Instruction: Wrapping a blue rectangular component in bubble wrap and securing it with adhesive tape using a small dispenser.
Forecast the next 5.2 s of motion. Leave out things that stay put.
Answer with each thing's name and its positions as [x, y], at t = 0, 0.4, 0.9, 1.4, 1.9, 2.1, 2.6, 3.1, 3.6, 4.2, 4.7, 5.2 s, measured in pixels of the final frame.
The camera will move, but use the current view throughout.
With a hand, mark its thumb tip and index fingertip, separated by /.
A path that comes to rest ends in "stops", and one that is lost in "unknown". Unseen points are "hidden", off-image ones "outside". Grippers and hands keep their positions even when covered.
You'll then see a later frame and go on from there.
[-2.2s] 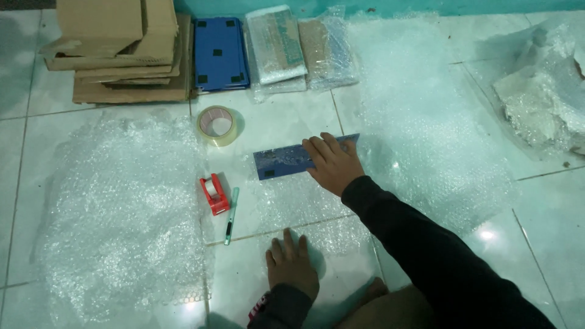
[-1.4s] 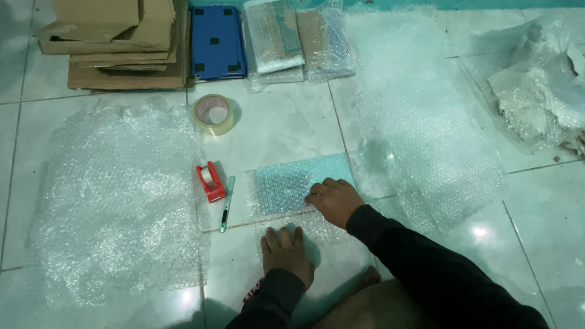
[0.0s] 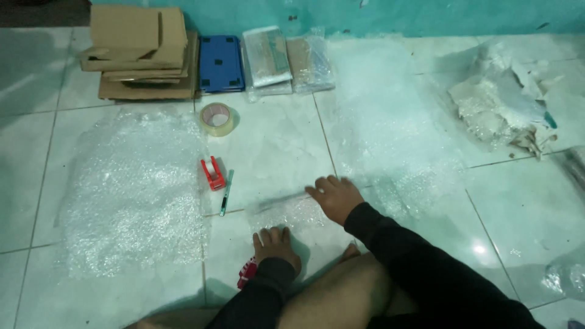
blue rectangular mirror panel: [300, 199] [303, 212] [298, 217] [296, 216] [297, 193] stops
small bubble wrap sheet: [300, 211] [303, 214] [298, 217] [296, 217] [298, 194] stops
small red tape dispenser: [213, 173] [213, 173] [213, 173] [213, 173] [213, 173] [213, 173] [213, 173] [210, 173] [220, 165] [269, 179] [268, 173] [265, 171]
left hand: [289, 252]/[282, 227] [289, 260]/[281, 233] [290, 244]/[280, 242] [273, 222]/[271, 214] [264, 210]/[268, 211] [264, 219]/[268, 215] [242, 201]/[236, 197] [200, 185]/[203, 185] [209, 183]/[210, 175] [278, 196]/[249, 157] [278, 190]/[257, 157] [277, 181]/[253, 152]
right hand: [320, 196]/[310, 186] [320, 221]/[314, 218] [319, 238]/[302, 199] [318, 211]/[310, 205] [307, 200]/[306, 201] [313, 212]/[308, 203] [276, 199]/[280, 189] [213, 188]/[222, 179] [224, 186]/[233, 173] [276, 203]/[284, 186] [282, 181]/[278, 185] [281, 180]/[280, 188]

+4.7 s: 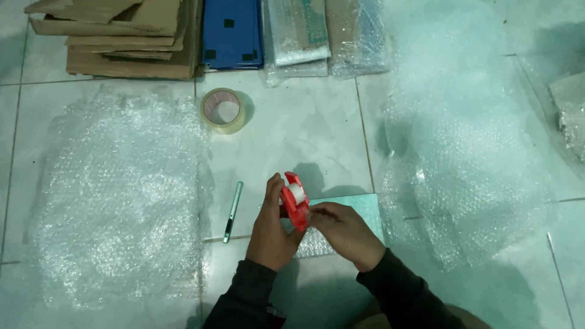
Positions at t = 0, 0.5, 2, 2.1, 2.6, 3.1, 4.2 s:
small red tape dispenser: [294, 201] [291, 200] [258, 187] [244, 182] [240, 172] [253, 171] [265, 171]
left hand: [306, 226]/[281, 180] [307, 218]/[276, 176] [279, 207]/[234, 171] [265, 200]/[220, 166] [248, 193]/[234, 171] [258, 193]/[260, 185] [385, 271]/[371, 228]
right hand: [313, 218]/[305, 216] [311, 218]/[307, 220] [310, 215]/[309, 217] [324, 203]/[323, 205] [315, 213]/[313, 208] [324, 203]/[320, 204] [391, 195]/[388, 196]

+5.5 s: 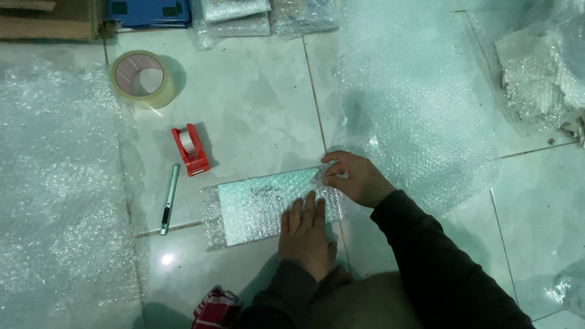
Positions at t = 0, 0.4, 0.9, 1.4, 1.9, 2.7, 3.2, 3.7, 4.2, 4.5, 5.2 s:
small red tape dispenser: [190, 150] [190, 150] [190, 150] [190, 150] [190, 150] [219, 193] [242, 194] [235, 189] [232, 188] stops
left hand: [331, 243]/[317, 201] [331, 243]/[318, 201] [330, 244]/[317, 202] [329, 241]/[318, 199] [303, 255]/[288, 209] [223, 236]/[166, 176] [252, 229]/[215, 173] [242, 224]/[208, 165] stops
right hand: [329, 183]/[324, 162] [325, 189]/[321, 166] [320, 186]/[322, 167] [321, 181]/[326, 147] [307, 166]/[322, 148] [213, 232]/[239, 201] [254, 224]/[262, 213] [254, 216]/[251, 220] [250, 217]/[247, 224] [250, 217]/[247, 225] [252, 221]/[247, 228]

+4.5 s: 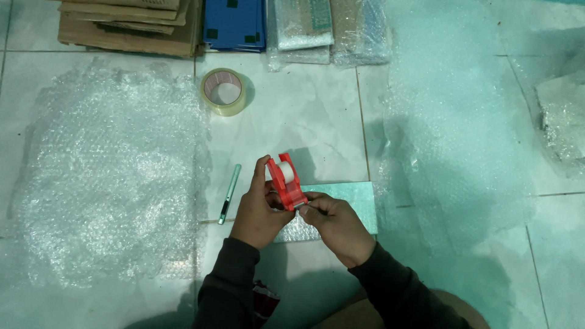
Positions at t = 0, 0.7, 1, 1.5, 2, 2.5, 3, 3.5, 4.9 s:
small red tape dispenser: [286, 181] [286, 183] [285, 183] [281, 180] [268, 174] [277, 148] stops
left hand: [293, 209]/[266, 158] [293, 212]/[266, 159] [294, 212]/[266, 160] [298, 207]/[261, 161] [283, 201]/[243, 162] [269, 196]/[231, 161] [258, 209]/[242, 198] [277, 201]/[266, 190] [306, 264]/[276, 223]
right hand: [302, 206]/[297, 215] [302, 211]/[296, 217] [302, 210]/[299, 217] [300, 203]/[300, 207] [302, 197]/[315, 175] [280, 169]/[301, 131] [289, 167]/[295, 164] [291, 188]/[288, 184] [280, 203]/[281, 186]

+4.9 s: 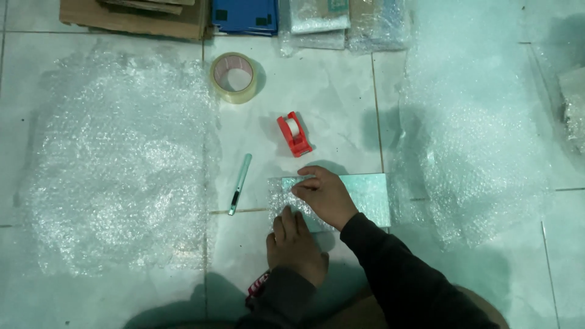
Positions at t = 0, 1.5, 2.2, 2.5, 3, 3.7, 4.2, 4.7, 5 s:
blue rectangular mirror panel: [335, 202] [335, 202] [335, 202] [335, 202] [335, 202] [330, 187] [333, 179] [371, 196] [357, 214]
small bubble wrap sheet: [335, 202] [335, 202] [335, 202] [335, 202] [335, 202] [330, 187] [333, 179] [371, 196] [357, 214]
left hand: [322, 254]/[292, 213] [327, 245]/[294, 206] [317, 239]/[292, 207] [318, 244]/[290, 208] [300, 232]/[279, 209] [285, 209]/[260, 196] [285, 207]/[263, 195] [298, 226]/[262, 203] [312, 218]/[292, 191]
right hand: [298, 193]/[299, 176] [294, 193]/[296, 176] [290, 193]/[296, 169] [287, 185]/[293, 173] [298, 180]/[308, 163] [375, 197]/[381, 200] [392, 190]/[393, 185] [442, 179]/[438, 173] [406, 172]/[398, 171]

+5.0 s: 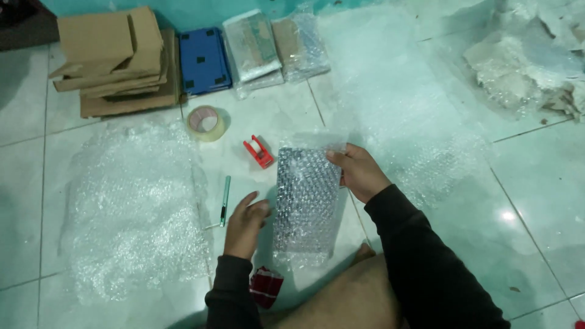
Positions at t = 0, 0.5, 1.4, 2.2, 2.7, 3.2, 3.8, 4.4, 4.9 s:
blue rectangular mirror panel: [308, 199] [298, 210] [303, 225] stops
small bubble wrap sheet: [308, 199] [298, 210] [303, 227] [303, 221] stops
small red tape dispenser: [259, 152] [259, 152] [259, 152] [248, 157] [266, 176] [259, 175] [267, 179] stops
left hand: [265, 205]/[255, 194] [281, 215]/[284, 212] [274, 207]/[267, 203] [233, 175]/[217, 150] [278, 206]/[241, 160] [270, 194]/[241, 162] [280, 194]/[247, 165] [277, 192]/[247, 166] [275, 188]/[247, 165]
right hand: [327, 153]/[323, 155] [311, 176]/[307, 174] [288, 181]/[301, 167] [254, 176]/[265, 159] [274, 202]/[286, 184] [266, 190]/[272, 184] [279, 184]/[277, 190] stops

